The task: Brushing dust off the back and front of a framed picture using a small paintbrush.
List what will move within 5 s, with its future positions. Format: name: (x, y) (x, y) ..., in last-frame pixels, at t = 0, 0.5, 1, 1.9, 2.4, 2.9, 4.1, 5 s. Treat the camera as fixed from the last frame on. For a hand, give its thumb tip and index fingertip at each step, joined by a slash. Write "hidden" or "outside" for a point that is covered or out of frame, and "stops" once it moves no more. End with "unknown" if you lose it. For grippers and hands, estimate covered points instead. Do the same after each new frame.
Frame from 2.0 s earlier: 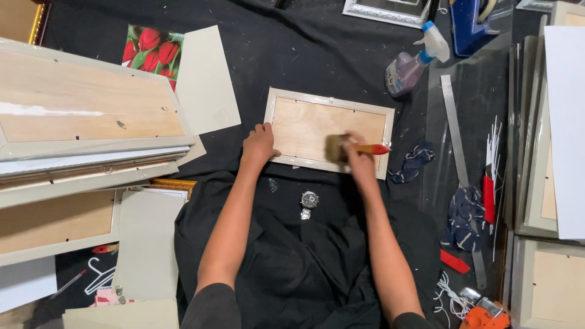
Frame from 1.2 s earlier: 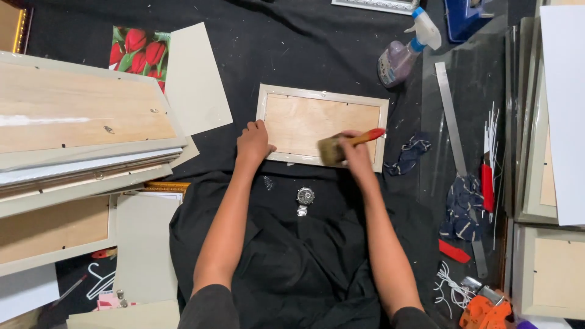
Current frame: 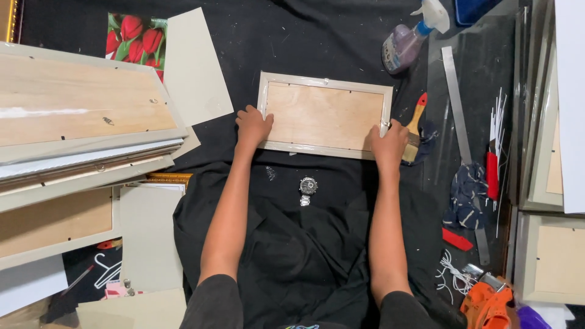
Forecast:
plastic-wrapped picture frame with tulip print: (324, 116) (320, 118) (338, 93) (323, 112) stops
small paintbrush with red-tipped handle: (413, 130) (413, 130) (413, 130) (413, 130) (409, 125) (413, 118) (320, 137) (373, 129)
left hand: (272, 116)/(251, 114) (261, 103)/(250, 109) (239, 79)/(256, 85) (271, 112)/(258, 103) (279, 118)/(257, 98) (277, 120)/(257, 96) (275, 131)/(253, 123) (273, 134)/(253, 125)
right hand: (376, 128)/(392, 122) (378, 125)/(381, 126) (420, 109)/(411, 104) (387, 125)/(390, 122) (398, 130)/(417, 124) (403, 117)/(404, 108) (310, 137)/(303, 132) (363, 136)/(359, 126)

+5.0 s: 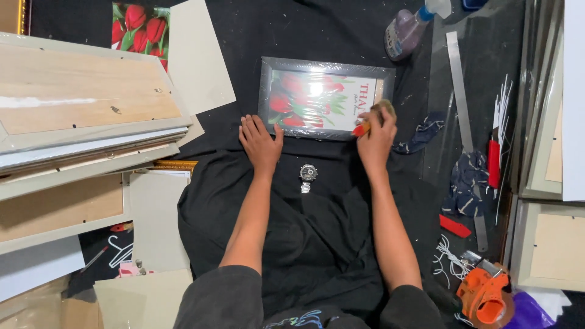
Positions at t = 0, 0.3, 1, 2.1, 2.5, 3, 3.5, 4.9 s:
small paintbrush with red-tipped handle: (373, 120) (323, 133) (322, 134) (352, 115) (369, 103) (332, 113) (286, 88) (277, 122)
left hand: (276, 124)/(256, 116) (275, 124)/(255, 117) (276, 124)/(255, 116) (277, 122)/(257, 115) (275, 123)/(256, 115) (277, 123)/(256, 114) (276, 123)/(256, 114) (297, 131)/(257, 112)
right hand: (364, 126)/(361, 117) (315, 141)/(313, 135) (313, 142)/(313, 138) (348, 122)/(341, 108) (366, 105)/(362, 96) (319, 108)/(323, 103) (278, 90)/(280, 84) (272, 125)/(278, 125)

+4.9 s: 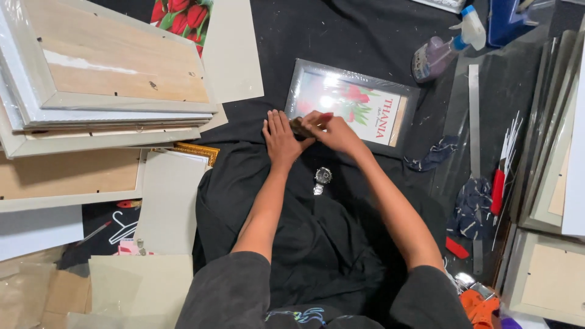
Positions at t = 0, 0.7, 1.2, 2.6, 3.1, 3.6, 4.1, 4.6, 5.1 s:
small paintbrush with red-tipped handle: (309, 123) (294, 111) (371, 131) (375, 85) (318, 79) (378, 124) (361, 155) (404, 113) (367, 96)
left hand: (317, 137)/(282, 112) (313, 135)/(282, 113) (314, 131)/(283, 113) (290, 118)/(282, 110) (265, 115)/(279, 114) (290, 119)/(284, 109) stops
right hand: (300, 126)/(304, 128) (286, 114)/(294, 119) (366, 138)/(364, 131) (373, 83)/(372, 80) (315, 77)/(312, 76) (378, 127)/(374, 126) (357, 159)/(353, 158) (404, 113)/(402, 110) (361, 99)/(361, 95)

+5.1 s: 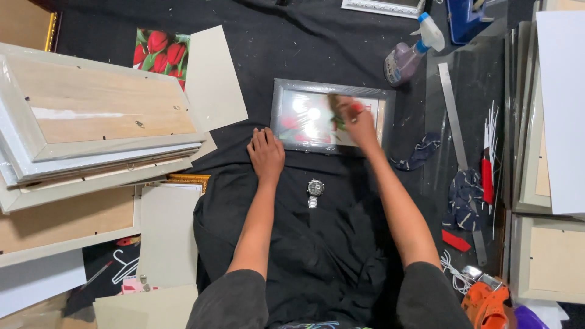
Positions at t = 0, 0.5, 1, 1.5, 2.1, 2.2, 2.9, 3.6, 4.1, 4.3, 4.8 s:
small paintbrush with red-tipped handle: (345, 106) (318, 79) (279, 99) (376, 136) (340, 132) (382, 131) (350, 93) (316, 96) (344, 115) (347, 88) (369, 99)
right hand: (339, 110)/(338, 106) (315, 78)/(314, 75) (274, 100)/(271, 100) (371, 128)/(376, 129) (339, 130)/(341, 132) (382, 123)/(385, 125) (347, 93)/(344, 90) (311, 96)/(314, 96) (341, 116)/(343, 114) (346, 86)/(345, 83) (367, 100)/(364, 98)

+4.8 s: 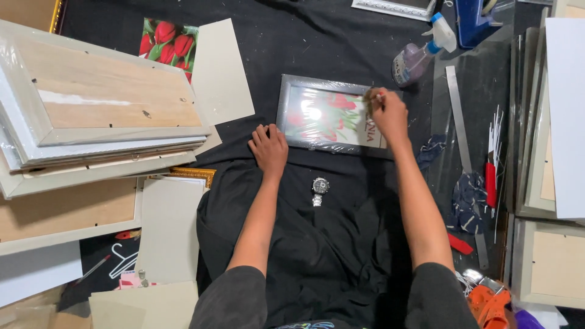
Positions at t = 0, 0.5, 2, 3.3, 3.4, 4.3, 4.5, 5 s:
small paintbrush with red-tipped handle: (376, 98) (387, 149) (367, 147) (342, 150) (317, 145) (390, 147) (342, 148) (328, 80)
right hand: (374, 99)/(371, 97) (378, 149)/(381, 152) (360, 149)/(362, 151) (335, 157)/(334, 154) (312, 151)/(310, 148) (386, 147)/(386, 145) (336, 156)/(335, 154) (327, 80)/(330, 81)

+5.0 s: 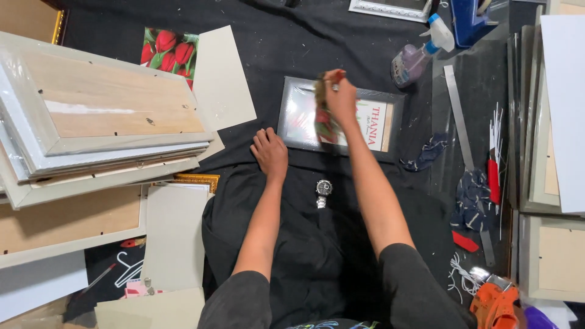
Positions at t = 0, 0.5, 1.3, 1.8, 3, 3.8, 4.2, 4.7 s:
small paintbrush with red-tipped handle: (328, 82) (375, 151) (393, 117) (309, 102) (350, 102) (382, 105) (399, 108) (404, 110)
right hand: (327, 83)/(330, 83) (368, 153)/(367, 153) (392, 115)/(395, 119) (306, 107)/(306, 106) (349, 102)/(347, 98) (382, 103)/(379, 100) (401, 109)/(399, 106) (402, 114)/(400, 111)

